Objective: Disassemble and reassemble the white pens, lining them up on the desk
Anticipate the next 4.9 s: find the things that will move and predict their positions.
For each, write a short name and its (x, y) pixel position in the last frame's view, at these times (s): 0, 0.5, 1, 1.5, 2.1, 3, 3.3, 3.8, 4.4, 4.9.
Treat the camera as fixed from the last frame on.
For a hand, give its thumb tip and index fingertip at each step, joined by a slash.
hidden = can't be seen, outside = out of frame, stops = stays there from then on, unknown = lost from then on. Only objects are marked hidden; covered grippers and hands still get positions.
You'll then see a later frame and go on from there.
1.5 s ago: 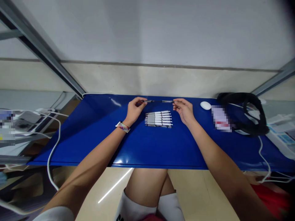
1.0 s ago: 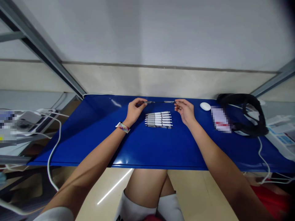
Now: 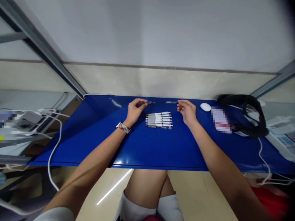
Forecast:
clear pen with grey grip: (167, 102) (167, 102) (165, 104) (162, 104) (158, 106) (158, 106) (159, 107) (159, 106) (160, 104) (161, 104)
left hand: (147, 104)/(147, 102) (147, 104)/(147, 102) (148, 105)/(148, 103) (150, 106)/(150, 104) (150, 103)/(147, 112) (151, 107)/(153, 99) (151, 105)/(153, 106) (153, 108)/(152, 104) (152, 106)/(151, 103) (154, 107)/(153, 105)
right hand: (179, 103)/(179, 101) (179, 103)/(179, 102) (177, 103)/(176, 102) (173, 104)/(173, 103) (169, 106)/(169, 104) (169, 106)/(169, 104) (169, 106)/(169, 104) (169, 106)/(169, 105) (174, 103)/(166, 102) (174, 102)/(170, 101)

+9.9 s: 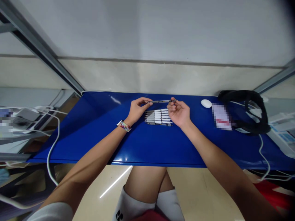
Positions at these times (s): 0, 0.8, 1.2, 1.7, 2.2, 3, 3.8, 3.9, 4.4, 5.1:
clear pen with grey grip: (160, 101) (158, 103) (158, 107) (158, 110) stops
clear pen with grey grip: (159, 124) (159, 124) (159, 124) (159, 124) (159, 124) (159, 124) (157, 127) (157, 127) (157, 129) (157, 112)
left hand: (153, 103)/(152, 101) (150, 103)/(151, 102) (149, 107)/(151, 108) (151, 105)/(153, 103) (152, 105)/(156, 107) (150, 105)/(154, 107) (147, 103)/(151, 104) (147, 103)/(151, 104) (147, 102)/(150, 104) (145, 97)/(151, 102)
right hand: (175, 101)/(174, 98) (167, 105)/(165, 103) (169, 108)/(163, 107) (167, 107)/(164, 102) (163, 109)/(160, 106) (161, 113)/(158, 112) (152, 129)/(153, 131) (153, 129)/(154, 129) (156, 132)/(158, 130) (158, 115)/(161, 117)

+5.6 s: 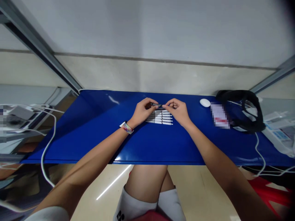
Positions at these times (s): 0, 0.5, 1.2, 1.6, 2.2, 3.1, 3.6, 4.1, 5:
clear pen with grey grip: (159, 106) (159, 101) (158, 102) (158, 101) (158, 101) (160, 98) (161, 99) (164, 99) (166, 99)
left hand: (158, 106)/(158, 105) (153, 103)/(154, 101) (154, 102)/(153, 99) (153, 102)/(153, 99) (147, 96)/(149, 105) (147, 98)/(147, 97) (148, 98)/(148, 100) stops
right hand: (163, 106)/(166, 107) (169, 100)/(169, 101) (168, 102)/(167, 101) (168, 101)/(168, 100) (170, 100)/(169, 100) (175, 98)/(174, 98) (177, 100)/(176, 98) (177, 100)/(177, 98) (179, 100)/(178, 98)

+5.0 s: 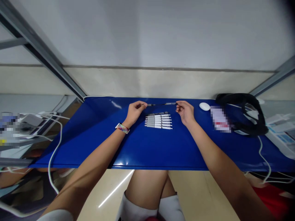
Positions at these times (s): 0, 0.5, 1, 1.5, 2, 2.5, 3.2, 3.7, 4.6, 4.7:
clear pen with grey grip: (165, 104) (165, 104) (165, 104) (165, 104) (165, 104) (164, 104) (159, 106) stops
left hand: (147, 105)/(147, 106) (146, 104)/(147, 106) (146, 104)/(146, 106) (146, 104)/(146, 106) (146, 104)/(146, 106) (146, 104)/(146, 106) (148, 106)/(148, 108) (147, 102)/(144, 114) (150, 107)/(150, 100) (150, 107)/(150, 99)
right hand: (178, 104)/(177, 103) (178, 104)/(178, 103) (179, 104)/(178, 102) (179, 104)/(178, 103) (179, 104)/(178, 102) (179, 104)/(178, 103) (171, 106)/(170, 104) (166, 108)/(166, 106) stops

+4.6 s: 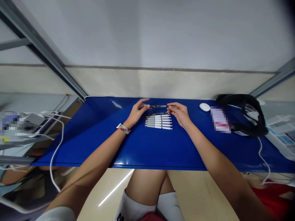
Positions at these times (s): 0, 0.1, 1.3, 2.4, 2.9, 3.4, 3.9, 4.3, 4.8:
left hand: (150, 107)/(150, 100) (150, 107)/(150, 99) (151, 108)/(150, 103) (153, 108)/(152, 105) stops
right hand: (168, 107)/(168, 105) (168, 107)/(168, 105) (169, 107)/(169, 106) (174, 103)/(169, 101) stops

